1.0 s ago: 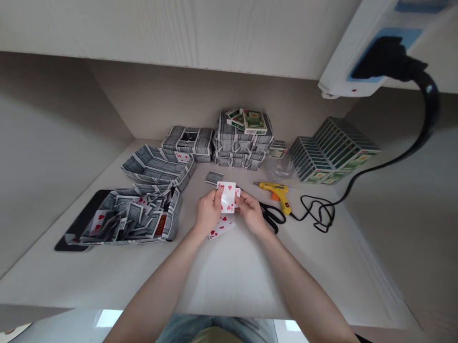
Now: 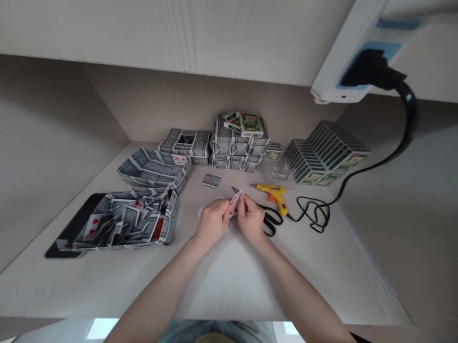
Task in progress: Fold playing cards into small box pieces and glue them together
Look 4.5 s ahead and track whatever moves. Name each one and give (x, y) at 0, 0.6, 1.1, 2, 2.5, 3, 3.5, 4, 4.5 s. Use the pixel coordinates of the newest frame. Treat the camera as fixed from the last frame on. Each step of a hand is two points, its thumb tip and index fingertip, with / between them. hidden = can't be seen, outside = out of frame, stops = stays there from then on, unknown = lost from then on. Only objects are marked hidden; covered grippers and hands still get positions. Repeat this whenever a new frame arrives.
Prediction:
left hand: (232, 206)/(229, 215) (228, 204)/(228, 209) (232, 206)/(230, 213) (228, 202)/(225, 211) (225, 197)/(225, 208) (227, 200)/(229, 208) (225, 200)/(225, 195) (224, 198)/(226, 195) (224, 199)/(227, 190)
right hand: (242, 200)/(236, 205) (241, 198)/(236, 197) (240, 201)/(237, 200) (238, 203)/(236, 205) (244, 194)/(234, 197) (240, 198)/(233, 205) (241, 199)/(236, 197) stops

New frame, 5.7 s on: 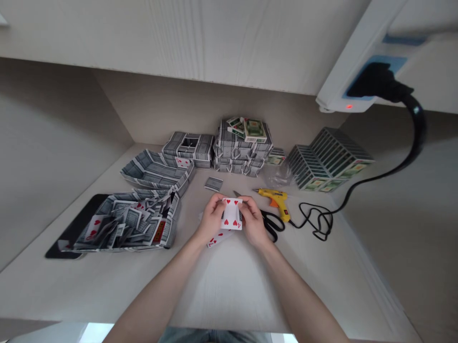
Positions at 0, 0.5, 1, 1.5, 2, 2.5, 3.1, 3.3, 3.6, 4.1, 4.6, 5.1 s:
four of hearts playing card: (231, 213) (232, 215) (230, 218) (229, 222) (229, 218) (229, 219) (227, 218) (227, 217) (227, 204) (225, 205) (226, 207) (230, 205)
left hand: (226, 203)/(227, 203) (226, 204)/(228, 205) (223, 206)/(228, 207) (225, 206)/(231, 205) (231, 202)/(231, 208) (231, 203)/(230, 213) (229, 201)/(222, 216) (230, 200)/(226, 214) (232, 201)/(228, 198) (227, 199)/(223, 200) (231, 203)/(227, 194) (233, 205)/(228, 196)
right hand: (240, 205)/(239, 202) (241, 206)/(240, 205) (241, 207)/(239, 204) (236, 206)/(237, 216) (233, 207)/(230, 216) (233, 209)/(234, 223) (230, 211)/(231, 223) (231, 210)/(229, 221) (237, 204)/(232, 206) (233, 207)/(235, 211) (234, 207)/(235, 206) (240, 203)/(243, 207)

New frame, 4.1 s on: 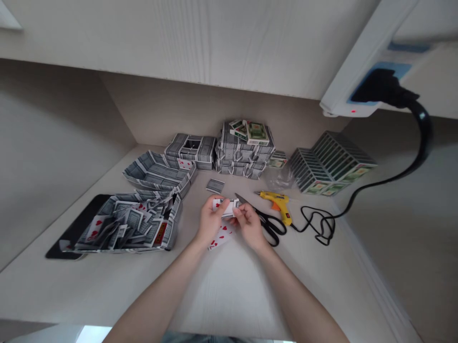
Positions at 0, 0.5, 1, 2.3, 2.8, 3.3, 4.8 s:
four of hearts playing card: (227, 208) (228, 209) (232, 207) (231, 208) (231, 214) (232, 214) (228, 218)
right hand: (235, 209)/(237, 213) (236, 209)/(236, 209) (242, 206)/(245, 209) (229, 216)/(229, 208) (239, 208)/(236, 211) stops

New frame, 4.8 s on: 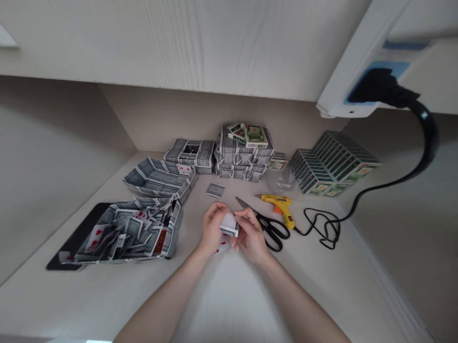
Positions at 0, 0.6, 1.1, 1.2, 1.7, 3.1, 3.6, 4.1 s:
left hand: (226, 209)/(226, 212) (230, 210)/(229, 213) (235, 212)/(236, 213) (235, 212)/(238, 213) (233, 210)/(238, 215) (233, 214)/(237, 216) (230, 210)/(234, 214) (232, 210)/(234, 218)
right hand: (238, 216)/(239, 215) (236, 215)/(230, 224) (232, 219)/(226, 222) (232, 220)/(226, 222) (232, 222)/(228, 229) (234, 219)/(233, 230) (233, 220)/(225, 218) (233, 221)/(226, 223)

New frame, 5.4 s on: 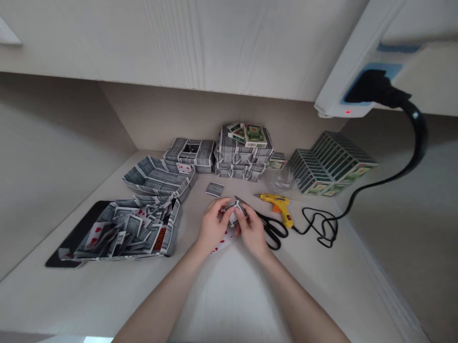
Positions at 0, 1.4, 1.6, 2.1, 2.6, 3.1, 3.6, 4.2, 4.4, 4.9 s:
playing card with gray patterned back: hidden (239, 211) (246, 212) (254, 204) (246, 203) (240, 207) (240, 210) (239, 206) (241, 212) (238, 212)
left hand: (233, 210)/(233, 205) (231, 208)/(236, 208) (227, 205)/(231, 206) (232, 209)/(227, 207) (238, 220)/(236, 218) (238, 224)/(242, 212) (236, 223)/(237, 225) (237, 224)/(239, 222) (237, 224)/(239, 223) (235, 222)/(236, 225)
right hand: (237, 212)/(234, 207) (247, 207)/(243, 204) (253, 205)/(251, 204) (257, 204)/(259, 206) (247, 209)/(248, 206) (241, 212)/(245, 204) (244, 207)/(238, 201) (242, 211)/(236, 198) (244, 211)/(238, 198) (239, 213)/(231, 203)

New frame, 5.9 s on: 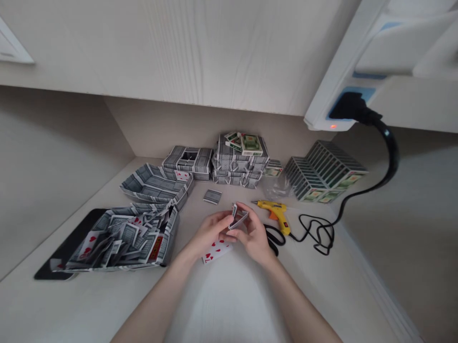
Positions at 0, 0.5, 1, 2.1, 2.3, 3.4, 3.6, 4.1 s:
left hand: (234, 219)/(239, 215) (233, 227)/(229, 203) (229, 224)/(229, 203) (226, 229)/(234, 206) (226, 228)/(233, 205) stops
right hand: (230, 232)/(238, 205) (242, 215)/(238, 212) (238, 218)/(233, 215) (237, 220)/(232, 220) (238, 219)/(233, 222) (239, 217)/(234, 220) (239, 220)/(233, 212) (235, 227)/(228, 219)

